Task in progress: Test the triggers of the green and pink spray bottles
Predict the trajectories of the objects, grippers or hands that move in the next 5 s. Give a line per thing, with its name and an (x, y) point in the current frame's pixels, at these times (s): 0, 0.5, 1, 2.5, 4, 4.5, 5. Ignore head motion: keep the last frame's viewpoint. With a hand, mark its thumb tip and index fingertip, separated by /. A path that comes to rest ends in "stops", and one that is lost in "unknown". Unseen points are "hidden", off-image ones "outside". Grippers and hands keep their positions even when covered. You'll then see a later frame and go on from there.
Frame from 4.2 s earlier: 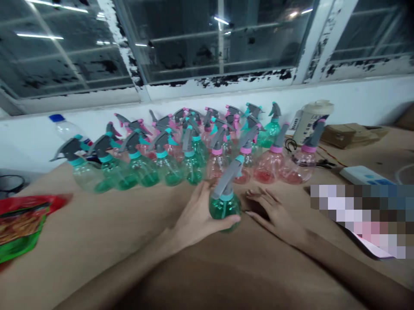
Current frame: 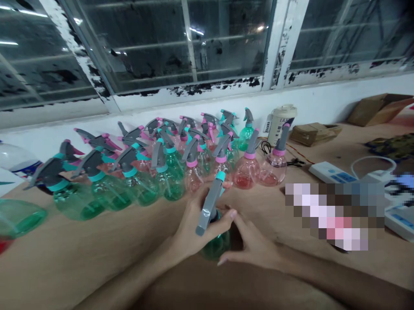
green spray bottle with grey and teal trigger: (214, 229) (215, 227) hidden (206, 220) (206, 224) stops
left hand: (233, 214)/(228, 188) (226, 202)/(226, 202) unknown
right hand: (221, 266)/(218, 213) (220, 267)/(216, 212) (219, 276)/(218, 206) (222, 260)/(223, 207) stops

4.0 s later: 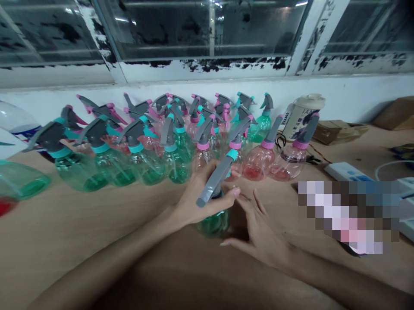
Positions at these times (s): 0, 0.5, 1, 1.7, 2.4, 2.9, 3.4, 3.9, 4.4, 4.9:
green spray bottle with grey and teal trigger: (214, 208) (215, 209) (216, 210) (218, 211) (200, 223) (100, 204) (29, 190) (41, 178) (28, 176) (28, 176)
green spray bottle with grey and teal trigger: (75, 167) (75, 167) (75, 167) (75, 167) (75, 167) (75, 167) (75, 167) (75, 167) (75, 167) (80, 176)
right hand: (225, 241)/(232, 193) (225, 240)/(233, 196) (225, 242)/(232, 195) (224, 248)/(224, 200) (224, 249)/(220, 208) (227, 241)/(221, 212) (233, 241)/(226, 214) (234, 243)/(228, 213) (234, 244)/(228, 214) (236, 241)/(227, 215)

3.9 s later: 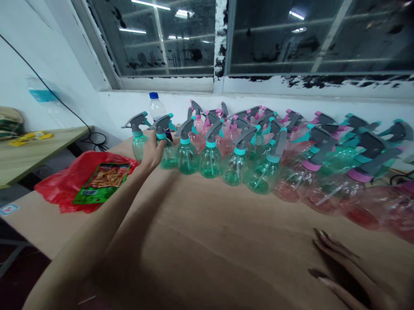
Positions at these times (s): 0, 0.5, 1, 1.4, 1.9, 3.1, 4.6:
green spray bottle with grey and teal trigger: (187, 153) (187, 153) (188, 155) (183, 166) (245, 242) (376, 267) (341, 235)
left hand: (164, 141)/(162, 134) (158, 146)/(145, 133) (191, 151)/(183, 140) (187, 161)/(178, 156) (260, 252)/(244, 221) outside/(406, 209) (362, 214)/(366, 210)
right hand: (326, 282)/(322, 243) (330, 284)/(326, 245) (335, 282)/(323, 245) (329, 280)/(321, 243) (336, 307)/(321, 252) (348, 303)/(343, 240) (353, 262)/(338, 230)

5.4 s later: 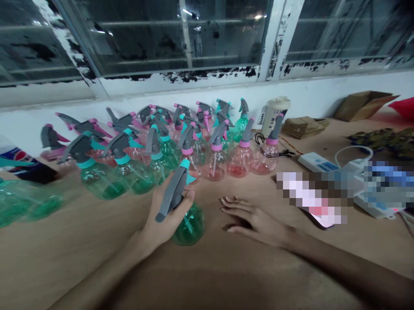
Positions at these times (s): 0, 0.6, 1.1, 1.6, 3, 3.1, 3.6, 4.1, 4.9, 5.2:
left hand: (193, 191)/(190, 189) (192, 195)/(189, 189) (193, 192)/(190, 193) (194, 194)/(192, 189) (196, 194)/(191, 198) (196, 194)/(193, 195) (196, 193)/(197, 192) (196, 194)/(192, 196) (196, 195)/(197, 193) (196, 195)/(196, 198)
right hand: (231, 234)/(221, 212) (227, 209)/(218, 204) (223, 209)/(215, 200) (224, 209)/(215, 200) (226, 208)/(217, 200) (226, 208)/(218, 199) (226, 209)/(217, 199) (224, 220)/(216, 202) (224, 227)/(215, 200) (225, 225)/(215, 201)

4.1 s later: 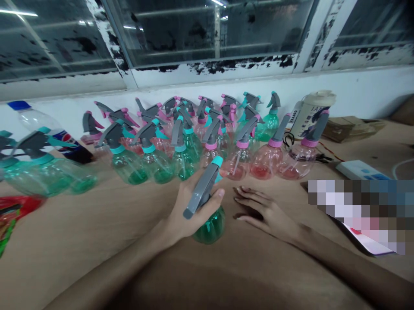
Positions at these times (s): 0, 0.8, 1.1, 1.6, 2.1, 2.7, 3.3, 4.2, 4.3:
green spray bottle with grey and teal trigger: (207, 213) (209, 214) (208, 216) (210, 213) (209, 212) (208, 218) (188, 228) (84, 182) (90, 176)
left hand: (221, 189)/(217, 191) (221, 190)/(222, 188) (222, 191)/(221, 193) (220, 191)/(214, 188) (221, 187)/(220, 184) (224, 202)/(217, 169) (190, 225)/(187, 204) (79, 175)/(79, 168) (84, 168)/(84, 164)

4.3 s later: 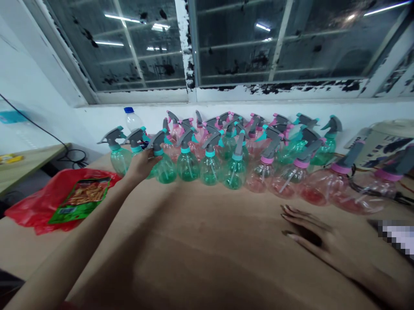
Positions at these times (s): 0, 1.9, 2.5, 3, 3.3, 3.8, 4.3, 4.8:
green spray bottle with grey and teal trigger: (188, 162) (206, 204) (253, 211) (255, 212) stops
left hand: (161, 157)/(160, 153) (214, 203)/(200, 186) (272, 218)/(250, 185) (274, 194)/(271, 177) (265, 193)/(268, 181) (272, 192)/(266, 187) (274, 189)/(267, 188) (264, 194)/(264, 190)

